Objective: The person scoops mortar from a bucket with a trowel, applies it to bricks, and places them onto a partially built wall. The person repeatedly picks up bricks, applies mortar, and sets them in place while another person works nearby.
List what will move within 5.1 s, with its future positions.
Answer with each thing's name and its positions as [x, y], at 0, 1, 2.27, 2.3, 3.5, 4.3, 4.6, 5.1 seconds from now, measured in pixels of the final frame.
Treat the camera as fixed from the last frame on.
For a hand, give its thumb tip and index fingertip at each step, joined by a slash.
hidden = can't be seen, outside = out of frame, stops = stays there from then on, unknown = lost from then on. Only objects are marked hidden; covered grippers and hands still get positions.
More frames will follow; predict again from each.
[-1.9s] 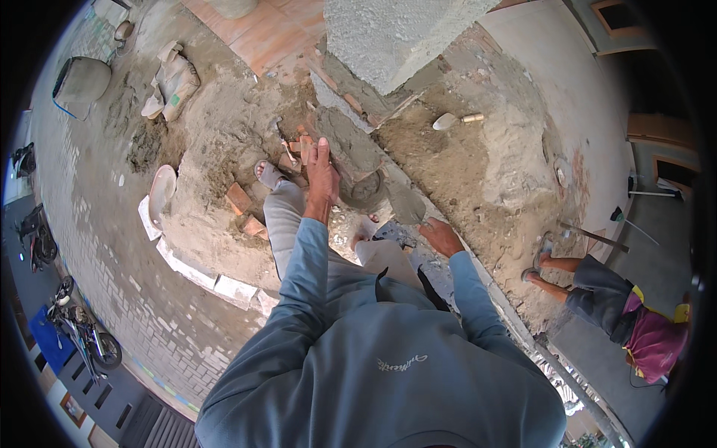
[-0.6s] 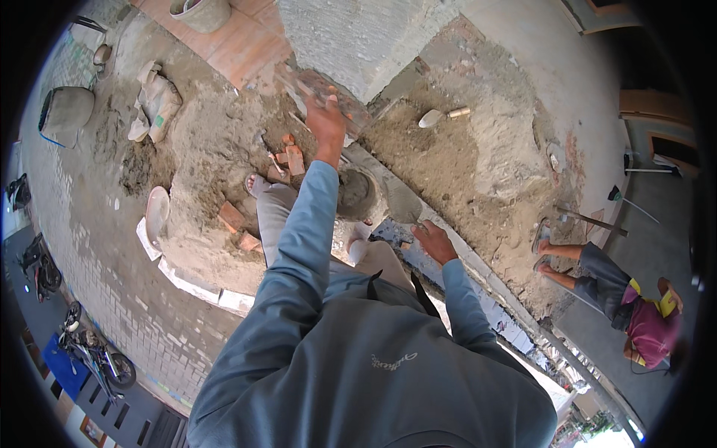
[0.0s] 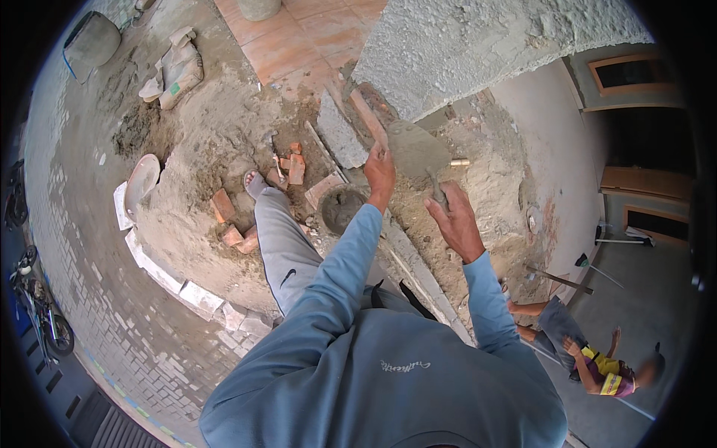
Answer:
steel trowel with wooden handle: [421, 157] [291, 143] [333, 117] [324, 116] [381, 221] [365, 56] [278, 163] [389, 54]
left hand: [385, 147]/[379, 140] [409, 148]/[388, 140] [223, 328]/[217, 326] [215, 342]/[208, 340] [348, 140]/[332, 121] [395, 135]/[383, 132] [394, 131]/[376, 129] [394, 130]/[387, 135]
right hand: [430, 201]/[436, 193] [324, 133]/[317, 125] [334, 140]/[344, 138] [331, 141]/[340, 139] [399, 215]/[389, 217] [356, 81]/[364, 66] [321, 144]/[309, 134] [368, 81]/[370, 69]

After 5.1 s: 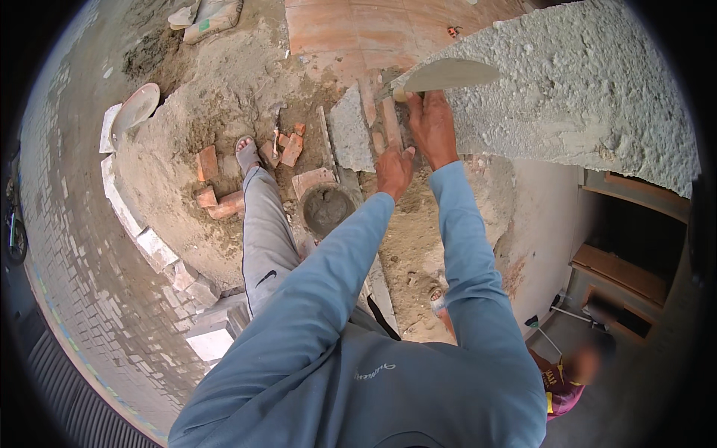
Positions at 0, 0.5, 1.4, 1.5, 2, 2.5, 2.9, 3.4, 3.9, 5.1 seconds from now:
steel trowel with wooden handle: [444, 76] [441, 68] [352, 113] [344, 123] [375, 187] [455, 210] [460, 180] [503, 227] [490, 173] [505, 152]
left hand: [410, 150]/[400, 152] [417, 147]/[406, 151] [210, 362]/[210, 362] [223, 366]/[223, 367] [192, 254]/[187, 248] [220, 228]/[218, 220] [280, 171]/[273, 162] [402, 137]/[382, 119] [401, 148]/[384, 125] [397, 142]/[386, 131]
right hand: [411, 94]/[418, 82] [422, 94]/[431, 91] [345, 139]/[356, 139] [345, 149]/[354, 149] [376, 213]/[383, 210] [445, 239]/[434, 234] [449, 199]/[434, 199] [465, 221]/[467, 211] [447, 166]/[449, 155] [452, 148]/[460, 142]

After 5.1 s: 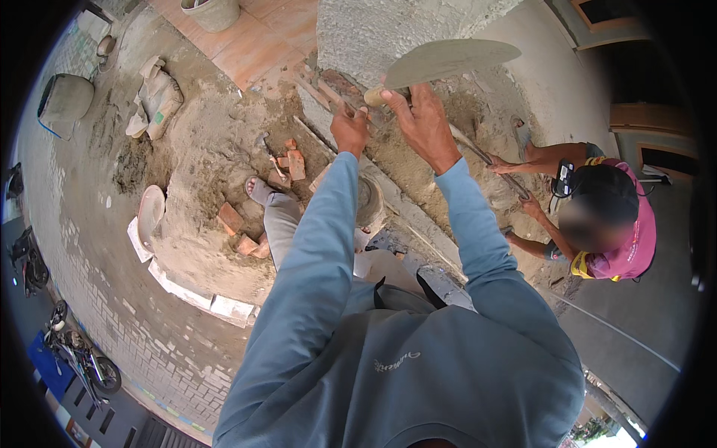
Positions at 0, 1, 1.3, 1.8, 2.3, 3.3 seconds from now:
steel trowel with wooden handle: [443, 63] [388, 153] [404, 220] [416, 243] [371, 210] [353, 203]
left hand: [363, 111]/[349, 107] [357, 111]/[330, 79] [337, 112]/[307, 87] [306, 245]/[297, 240] [351, 321]/[323, 311] [336, 193]/[334, 190]
right hand: [386, 93]/[396, 81] [391, 177]/[382, 184] [403, 241]/[412, 236] [413, 258]/[419, 254] [381, 221]/[385, 213] [349, 220]/[351, 222]

